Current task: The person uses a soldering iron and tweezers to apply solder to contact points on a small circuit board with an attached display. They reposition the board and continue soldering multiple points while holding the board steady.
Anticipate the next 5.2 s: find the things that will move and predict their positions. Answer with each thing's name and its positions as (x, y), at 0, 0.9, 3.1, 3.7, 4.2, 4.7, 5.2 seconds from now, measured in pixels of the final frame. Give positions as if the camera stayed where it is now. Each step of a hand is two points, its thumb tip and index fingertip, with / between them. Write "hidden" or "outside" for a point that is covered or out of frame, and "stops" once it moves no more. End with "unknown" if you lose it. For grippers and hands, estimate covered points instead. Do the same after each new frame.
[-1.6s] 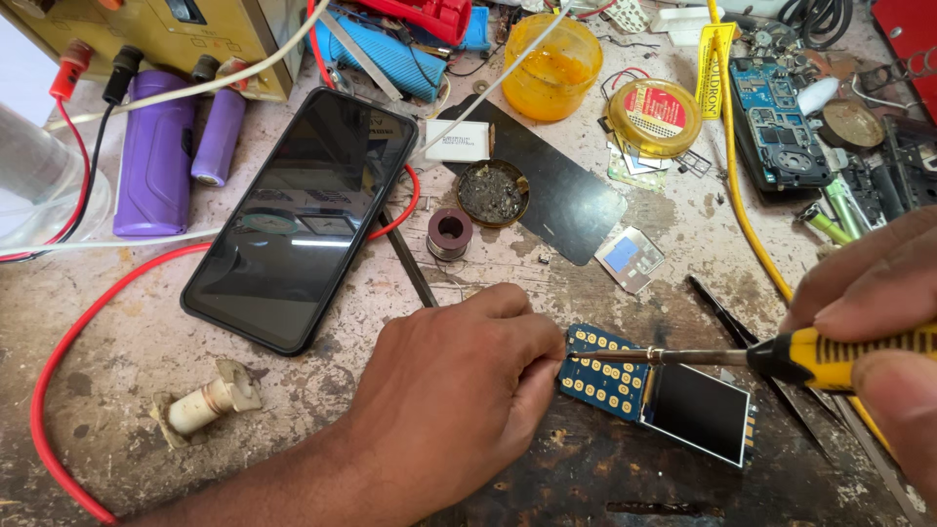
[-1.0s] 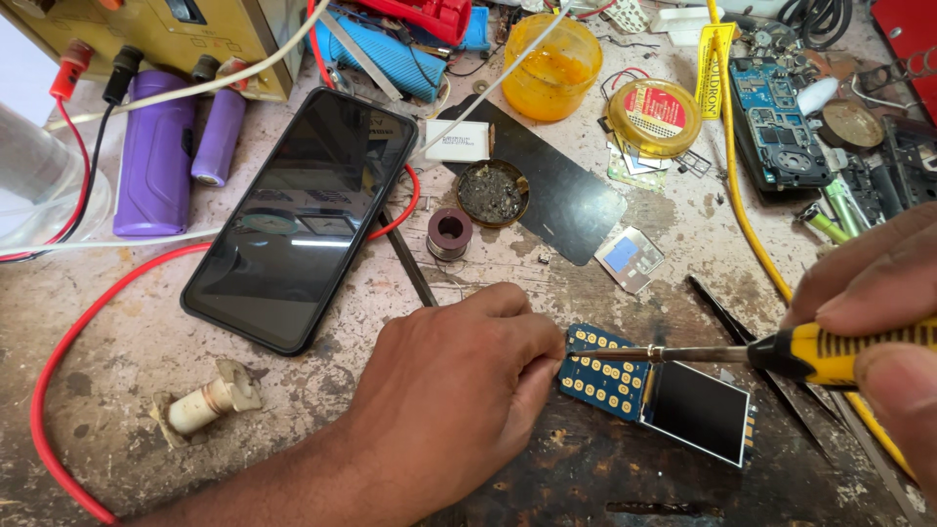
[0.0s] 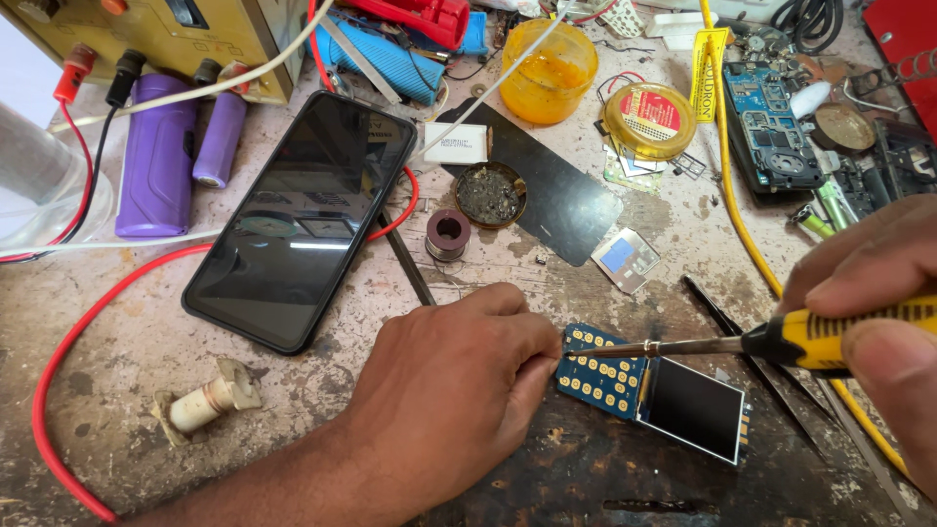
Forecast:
yellow soldering iron: (796, 340) (795, 379) (802, 368) (798, 366) (798, 384) (809, 361) (810, 340)
right hand: (868, 317)/(828, 291) (845, 375)/(831, 350) (858, 360)/(836, 327) (867, 360)/(834, 333) (845, 382)/(826, 358) (891, 335)/(847, 312) (902, 298)/(860, 293)

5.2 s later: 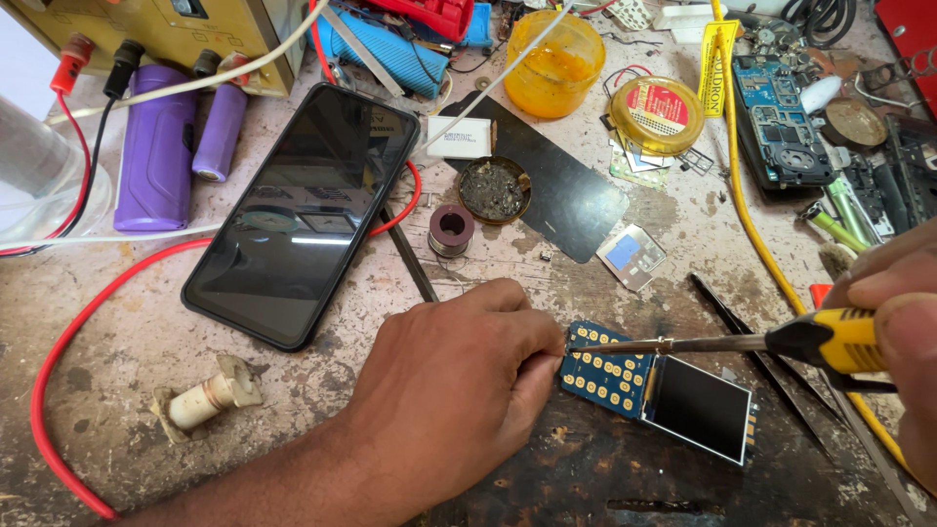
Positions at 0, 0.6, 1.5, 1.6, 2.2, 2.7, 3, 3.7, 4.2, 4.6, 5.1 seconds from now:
right hand: (918, 298)/(873, 292) (894, 303)/(862, 303) (895, 292)/(857, 299) (896, 294)/(858, 300) (900, 299)/(861, 302) (898, 298)/(861, 304) (899, 299)/(864, 302) (893, 300)/(867, 306) stops

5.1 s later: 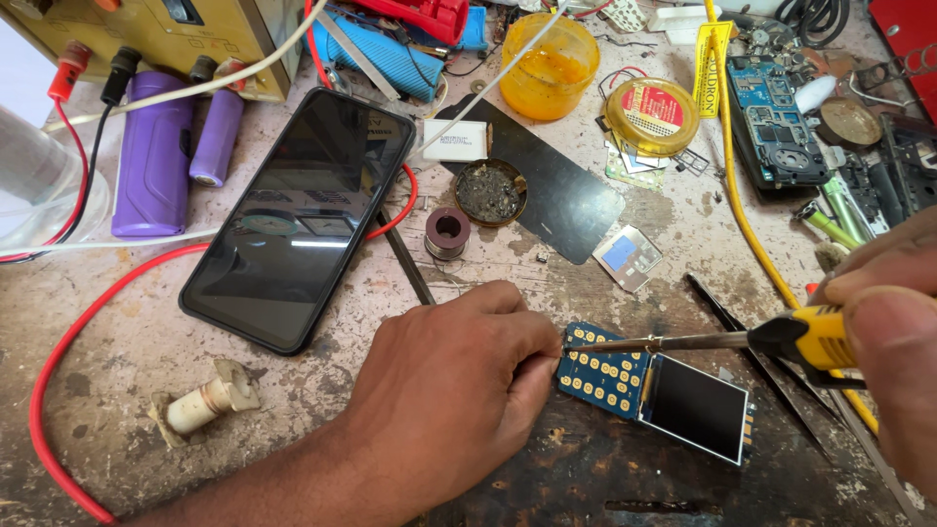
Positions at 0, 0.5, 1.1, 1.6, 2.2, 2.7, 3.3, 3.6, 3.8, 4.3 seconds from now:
yellow soldering iron: (801, 337) (801, 338) (791, 335) (810, 342) (803, 349) (802, 348) (860, 310) (867, 298) (867, 292) outside
blue circuit board with display: (649, 391) (648, 392) (657, 402) (659, 411) (659, 411) (660, 410) (661, 408) (665, 407) (664, 408) (668, 415)
left hand: (546, 369)/(546, 359) (548, 369)/(547, 359) (555, 377)/(551, 365) (556, 386)/(552, 372) (556, 388)/(550, 371) (556, 387)/(550, 370) (558, 384)/(551, 371) (560, 387)/(557, 371) (558, 390)/(556, 374) (543, 394)/(551, 365)
right hand: (884, 293)/(858, 299) (884, 293)/(858, 300) (833, 310)/(838, 301) (852, 305)/(871, 296) (834, 309)/(856, 308) (841, 315)/(860, 311) outside/(905, 286) outside/(918, 285) outside/(915, 277) outside

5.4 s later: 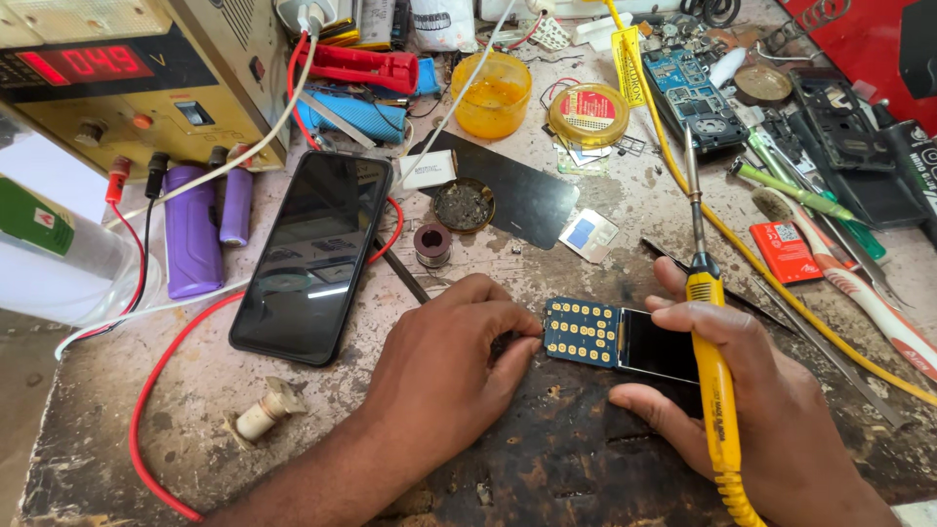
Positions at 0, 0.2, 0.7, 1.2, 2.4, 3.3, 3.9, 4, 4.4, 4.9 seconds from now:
yellow soldering iron: (706, 297) (704, 295) (705, 295) (705, 297) (706, 271) (714, 281) (714, 241) (718, 231) (663, 256) (628, 272)
blue circuit board with display: (622, 338) (623, 338) (624, 335) (627, 334) (626, 337) (624, 348) (634, 320) (632, 313) (588, 368) (586, 388)
left hand: (533, 350)/(531, 335) (535, 350)/(534, 336) (528, 353)/(537, 331) (538, 349)/(547, 327) (524, 381)/(546, 236) (540, 337)/(550, 263) (546, 348)/(574, 251) (564, 366)/(586, 249) (572, 382)/(585, 321) (565, 370)/(586, 326)
right hand: (623, 391)/(674, 310) (623, 391)/(673, 308) (628, 391)/(672, 309) (629, 389)/(673, 313) (627, 378)/(679, 294) (617, 393)/(675, 302) (645, 371)/(685, 259) (648, 373)/(693, 259) (625, 428)/(652, 286) (628, 424)/(628, 287)

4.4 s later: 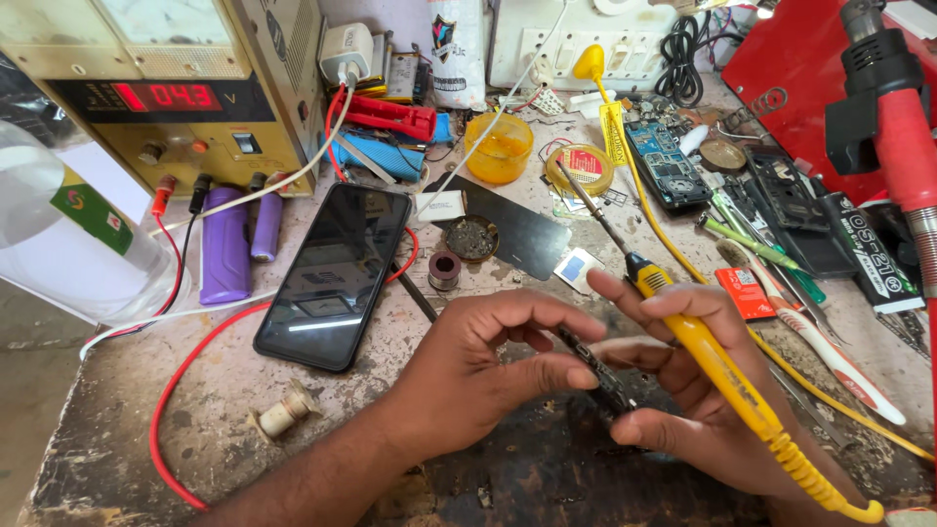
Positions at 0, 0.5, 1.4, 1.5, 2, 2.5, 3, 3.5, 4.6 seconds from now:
yellow soldering iron: (656, 285) (629, 296) (683, 295) (687, 292) (713, 289) (742, 299) (733, 291) (775, 270) (820, 270)
blue circuit board with display: (597, 373) (596, 387) (588, 371) (588, 372) (597, 345) (593, 362) (592, 380) (602, 381) (646, 372)
left hand: (585, 383)/(595, 335) (581, 370)/(597, 336) (572, 357)/(577, 319) (570, 350)/(576, 310) (580, 399)/(597, 319) (564, 393)/(594, 331) (564, 395)/(589, 339) (580, 398)/(600, 357) (611, 385)/(618, 365)
right hand: (626, 425)/(647, 309) (630, 417)/(628, 310) (630, 397)/(676, 312) (632, 389)/(680, 307) (633, 361)/(698, 291) (632, 375)/(676, 326) (633, 367)/(668, 317) (660, 360)/(747, 289) (734, 368)/(822, 277)

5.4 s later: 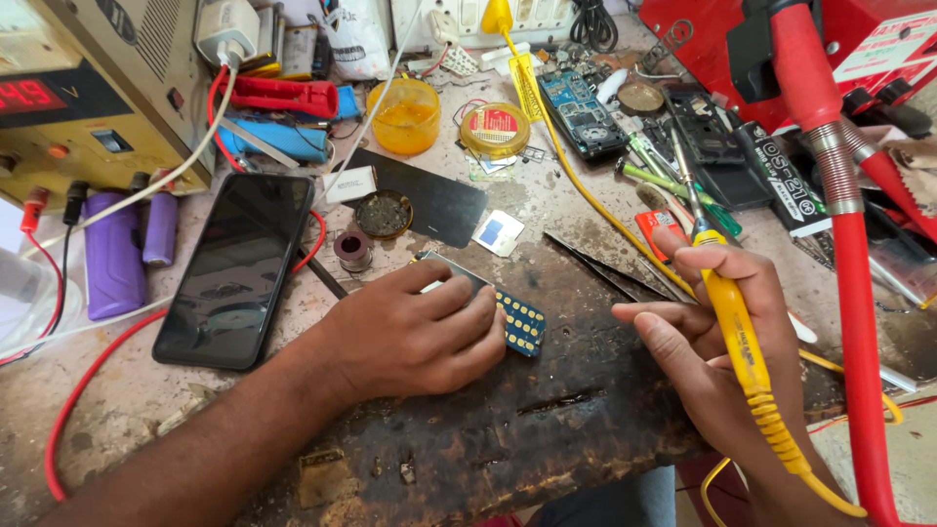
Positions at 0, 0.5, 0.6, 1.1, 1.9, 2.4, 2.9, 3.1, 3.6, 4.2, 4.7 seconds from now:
yellow soldering iron: (712, 249) (674, 259) (674, 260) (690, 256) (656, 223) (647, 227) (587, 247) (582, 251) (609, 268) (558, 217) (531, 209)
blue circuit board with display: (486, 303) (480, 306) (490, 319) (477, 291) (518, 251) (520, 270) (479, 315) (473, 320) (475, 322) (467, 321) (466, 324)
left hand: (473, 338)/(485, 321) (450, 354)/(478, 316) (471, 363)/(484, 312) (492, 339)/(506, 288) (493, 262)/(515, 251) (505, 298)/(510, 277) (495, 355)/(501, 306) (483, 356)/(492, 310) (481, 360)/(490, 313) (491, 382)/(479, 311) (488, 369)/(492, 306)
right hand: (648, 316)/(689, 257) (616, 338)/(652, 275) (617, 339)/(652, 274) (624, 331)/(669, 267) (532, 333)/(629, 234) (557, 313)/(619, 248) (550, 328)/(565, 270) (545, 335)/(557, 275) (571, 343)/(583, 292) (552, 299)/(540, 242) (528, 292)/(513, 242)

